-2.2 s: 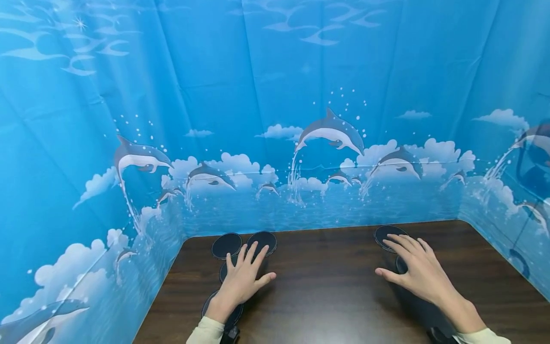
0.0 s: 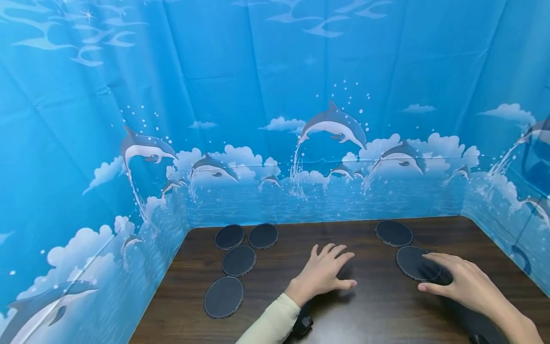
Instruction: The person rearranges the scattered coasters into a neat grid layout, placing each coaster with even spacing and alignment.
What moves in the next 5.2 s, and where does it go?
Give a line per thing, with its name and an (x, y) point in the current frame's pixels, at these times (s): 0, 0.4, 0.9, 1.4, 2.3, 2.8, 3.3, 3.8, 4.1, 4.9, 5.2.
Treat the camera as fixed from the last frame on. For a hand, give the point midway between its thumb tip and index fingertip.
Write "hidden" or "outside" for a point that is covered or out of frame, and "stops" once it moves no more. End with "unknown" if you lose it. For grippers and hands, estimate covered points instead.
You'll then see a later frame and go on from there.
round black coaster: (418, 264) (418, 264) (418, 264) (418, 264) (418, 264) (418, 264) (417, 263) (417, 262) (415, 257) (397, 257) (380, 256)
left hand: (349, 268) (356, 267) (378, 260) (383, 257) (389, 260) (394, 260) (396, 262) (395, 261) (393, 259) (373, 259) (357, 257)
right hand: (413, 271) (417, 271) (410, 261) (426, 261) (421, 266) (421, 267) (420, 267) (420, 269) (417, 263) (401, 258) (383, 255)

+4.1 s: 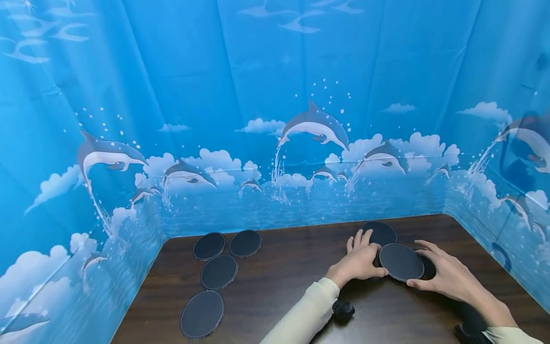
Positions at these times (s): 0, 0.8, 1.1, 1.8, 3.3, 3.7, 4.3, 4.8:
round black coaster: (401, 262) (383, 263) (366, 262) (339, 258) (291, 262) (286, 267) (289, 269) (288, 271)
left hand: (379, 262) (359, 264) (343, 263) (317, 261) (271, 267) (267, 270) (268, 274) (269, 276)
right hand: (402, 266) (387, 261) (368, 259) (340, 255) (293, 264) (289, 268) stops

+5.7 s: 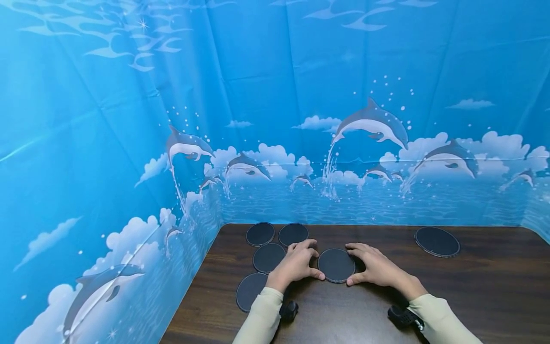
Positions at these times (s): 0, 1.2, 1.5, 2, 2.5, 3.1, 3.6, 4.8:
left hand: (316, 267) (352, 255) (370, 256) (392, 250) (411, 251) (419, 243) stops
right hand: (338, 266) (373, 253) (388, 257) (415, 255) (427, 252) (448, 251) (446, 248) (442, 246)

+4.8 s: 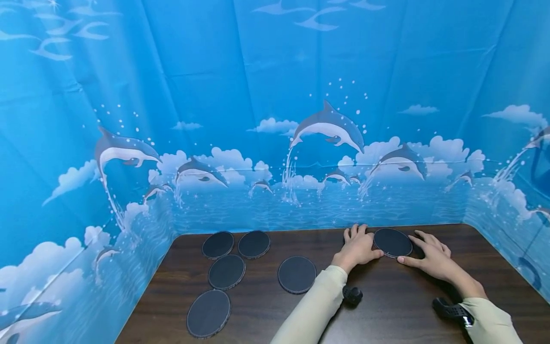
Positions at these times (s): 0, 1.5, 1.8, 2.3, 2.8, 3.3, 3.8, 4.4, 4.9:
round black coaster: (393, 243) (388, 247) (384, 250) (372, 256) (353, 265) (343, 272) (340, 274) stops
left hand: (373, 246) (368, 247) (363, 252) (350, 260) (331, 269) (322, 278) (318, 280) stops
right hand: (397, 247) (393, 249) (389, 251) (376, 255) (358, 266) (348, 274) (343, 277) stops

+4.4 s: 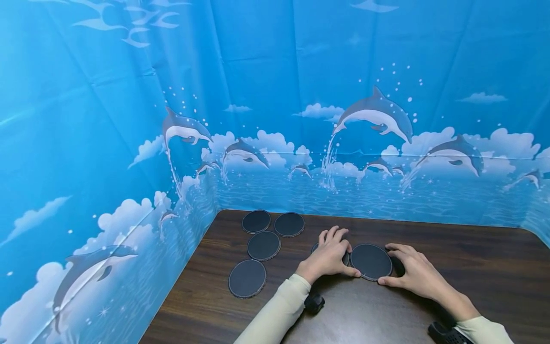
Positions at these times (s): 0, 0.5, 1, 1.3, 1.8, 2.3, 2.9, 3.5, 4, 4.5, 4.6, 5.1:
left hand: (349, 264) (349, 266) (348, 266) (338, 255) (301, 251) (271, 247) (249, 267) (227, 269) (223, 278) (228, 280) stops
right hand: (375, 267) (375, 268) (376, 266) (375, 265) (357, 253) (333, 247) (321, 255) (291, 262) (261, 276) (256, 283) stops

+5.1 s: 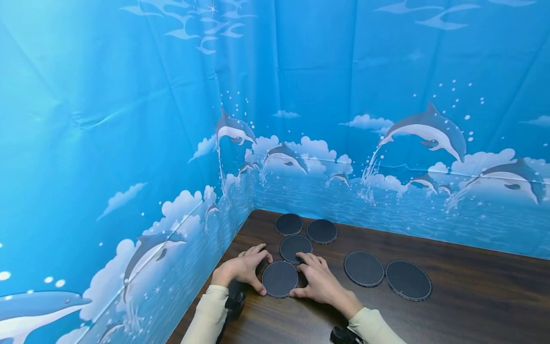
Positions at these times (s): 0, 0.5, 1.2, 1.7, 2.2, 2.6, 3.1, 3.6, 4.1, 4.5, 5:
round black coaster: (280, 279) (280, 279) (281, 273) (299, 267) (332, 264) (352, 264) (387, 266) (418, 271) (441, 275) (454, 276) (462, 281)
left hand: (263, 277) (263, 278) (265, 274) (283, 266) (315, 262) (334, 260) (367, 260) (396, 265) (417, 267) (430, 269) (438, 275)
right hand: (286, 282) (286, 282) (287, 277) (306, 269) (339, 269) (359, 269) (396, 271) (429, 277) (453, 279) (466, 280) (473, 285)

